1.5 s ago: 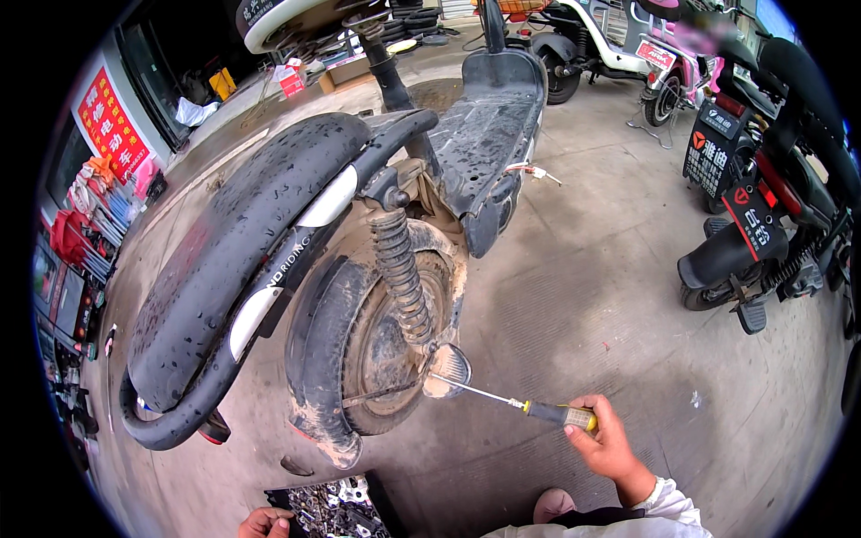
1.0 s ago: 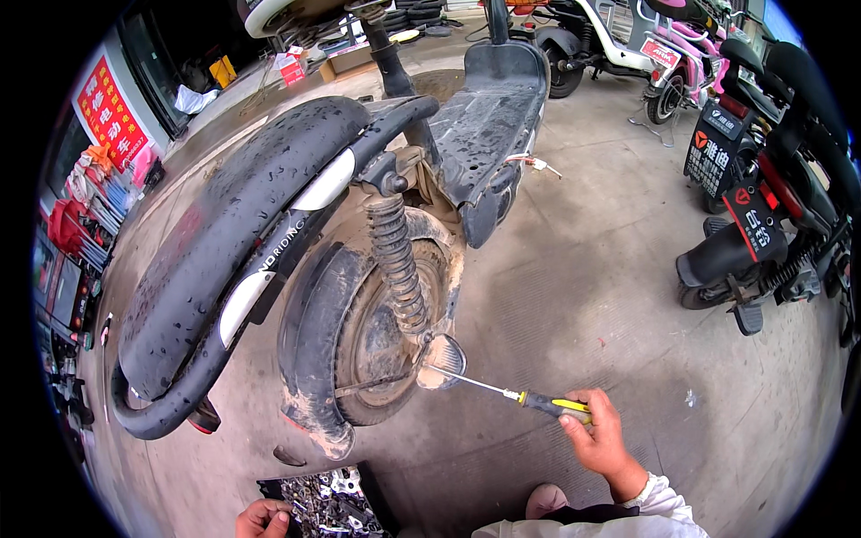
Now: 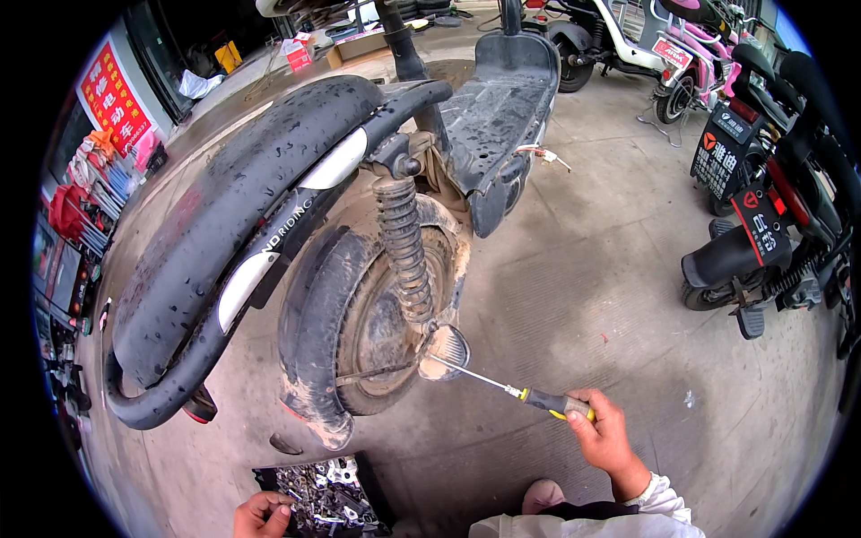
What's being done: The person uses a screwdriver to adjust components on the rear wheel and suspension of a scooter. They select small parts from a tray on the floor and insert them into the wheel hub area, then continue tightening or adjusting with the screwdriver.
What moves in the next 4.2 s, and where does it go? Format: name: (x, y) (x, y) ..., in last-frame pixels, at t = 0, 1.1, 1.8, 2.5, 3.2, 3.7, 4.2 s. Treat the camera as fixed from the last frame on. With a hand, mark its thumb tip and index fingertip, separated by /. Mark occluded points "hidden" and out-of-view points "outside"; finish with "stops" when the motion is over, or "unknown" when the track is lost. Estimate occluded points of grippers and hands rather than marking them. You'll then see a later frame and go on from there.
right hand: (572, 407)/(571, 400) (574, 401)/(565, 407) (559, 418)/(565, 406) (554, 411)/(545, 426) (566, 409)/(565, 398) (541, 423)/(554, 396) (538, 424)/(548, 411)

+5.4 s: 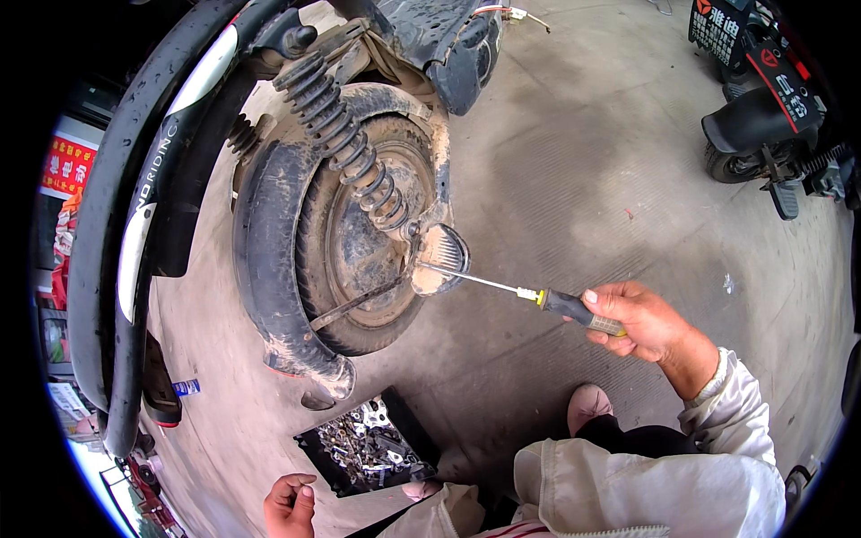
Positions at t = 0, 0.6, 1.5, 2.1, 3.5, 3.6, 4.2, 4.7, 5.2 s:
right hand: (589, 298)/(581, 316) (588, 309)/(584, 308) (586, 310)/(583, 321) (574, 316)/(571, 326) (578, 320)/(576, 318) (580, 315)/(576, 324) (570, 327)/(577, 314) (575, 326)/(579, 307) (581, 313)/(582, 280)

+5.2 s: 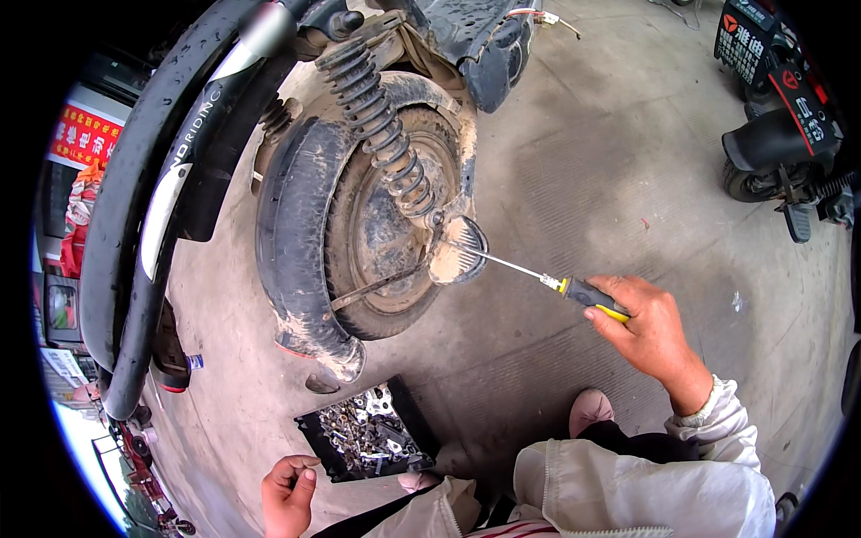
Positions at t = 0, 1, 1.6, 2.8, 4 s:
yellow and gray handled screwdriver: (554, 284) (554, 279) (559, 274) (584, 255) (583, 249)
left hand: (311, 468)/(315, 463) (312, 467)/(316, 462) (317, 464)/(322, 459) (259, 522)/(270, 515) (257, 515)/(270, 512)
right hand: (592, 314)/(595, 282) (609, 310)/(615, 276) (607, 308)/(613, 274) (595, 283)/(623, 276) (598, 270)/(624, 278)

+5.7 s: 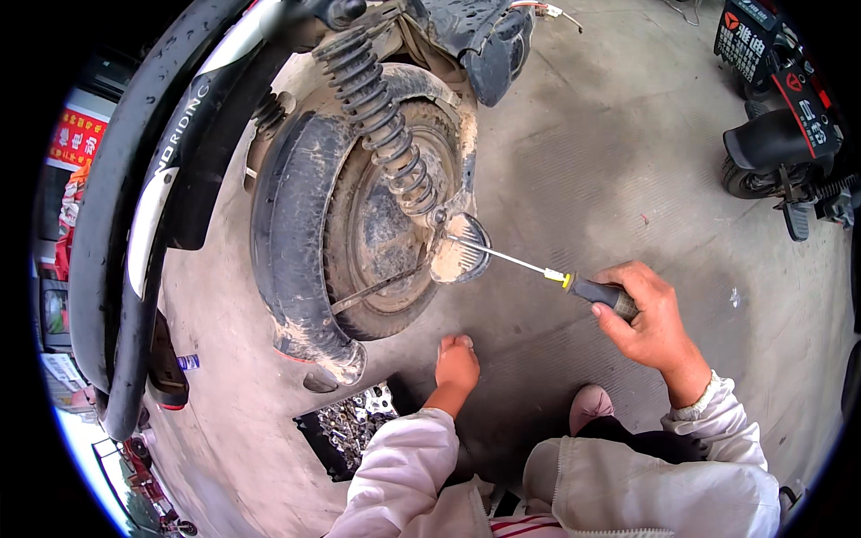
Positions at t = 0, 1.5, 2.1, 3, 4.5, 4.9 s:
yellow and gray handled screwdriver: (556, 276) (585, 272) (533, 379) (575, 286) (546, 297) (545, 299)
left hand: (470, 348)/(467, 337) (463, 362)/(475, 360) (319, 446)/(327, 450) (435, 274)/(451, 272) (449, 264)/(456, 267) (447, 276)/(460, 278)
right hand: (600, 307)/(605, 281) (624, 303)/(631, 298) (570, 384)/(570, 364) (595, 324)/(589, 315) (581, 334)/(584, 308) (582, 335)/(584, 308)

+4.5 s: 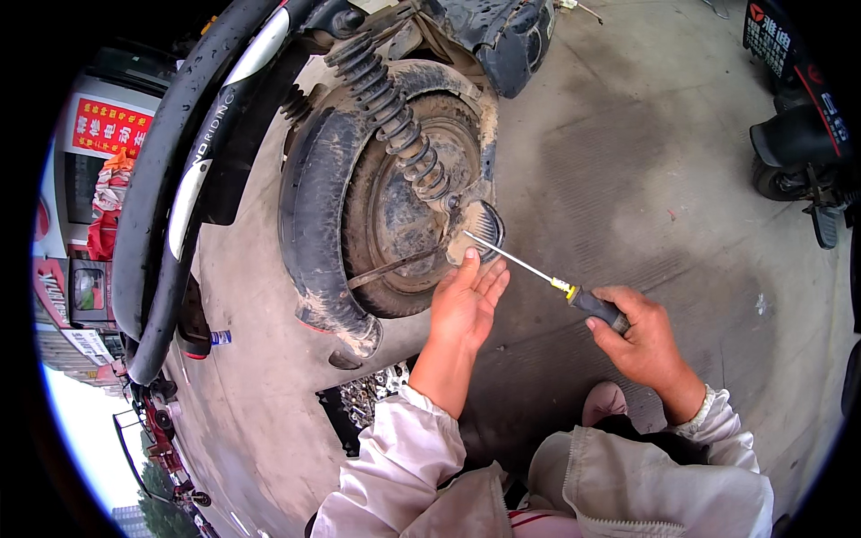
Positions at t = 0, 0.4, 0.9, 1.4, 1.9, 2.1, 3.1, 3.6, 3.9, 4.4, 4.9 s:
yellow and gray handled screwdriver: (561, 285) (558, 286) (569, 278) (580, 299) (590, 297) (597, 290) (439, 389) (438, 386) (443, 388) (441, 390) (437, 395)
left hand: (470, 248)/(478, 252) (468, 260)/(482, 263) (440, 277)/(452, 277) (501, 348)/(487, 316) (509, 362)/(511, 356) (503, 359)/(505, 354) (394, 380)/(393, 368) (376, 394)/(371, 389) (383, 390)/(377, 381) (390, 391)/(387, 387) (393, 389)/(391, 384)
right hand: (593, 325)/(598, 298) (593, 325)/(596, 298) (601, 319)/(606, 291) (612, 337)/(615, 313) (616, 331)/(618, 312) (626, 326)/(626, 306) (458, 438)/(455, 411) (451, 430)/(455, 403) (460, 428)/(451, 399) (461, 430)/(444, 398) (455, 432)/(439, 401)

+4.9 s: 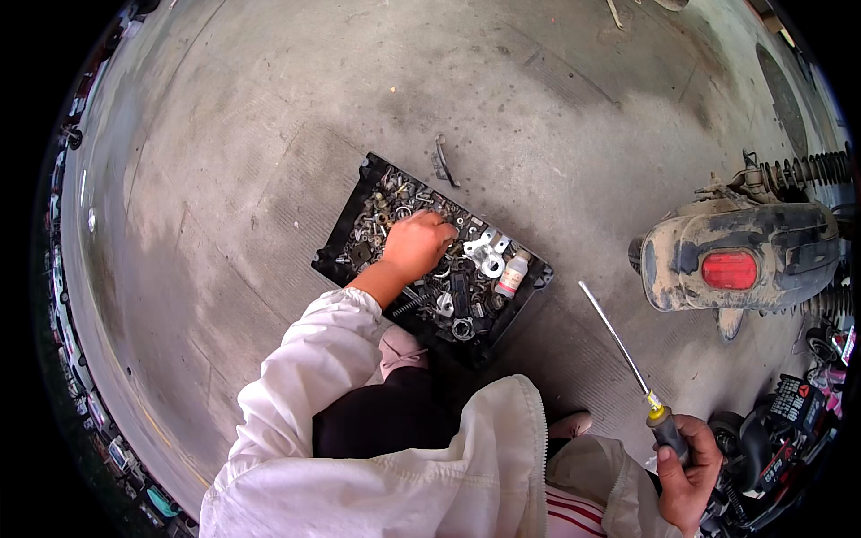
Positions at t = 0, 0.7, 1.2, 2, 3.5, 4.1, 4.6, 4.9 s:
yellow and gray handled screwdriver: (650, 397) (648, 399) (642, 397) (649, 398) (649, 391) (628, 353) (543, 430) outside
small metal fastener: hidden (447, 215) (460, 220) (421, 209) hidden hidden hidden hidden
left hand: (446, 242)/(449, 236) (448, 218)/(453, 217) (462, 226)/(458, 218) (419, 209)/(418, 213) (411, 324)/(413, 330) (394, 322)/(393, 335) (377, 295)/(386, 289) (153, 470)/(156, 461)
right hand: (662, 450)/(673, 418) (658, 451)/(671, 426) (655, 448)/(665, 423) (662, 448)/(670, 418) (657, 444)/(665, 414) (649, 399)/(657, 376) (562, 492)/(578, 466) outside

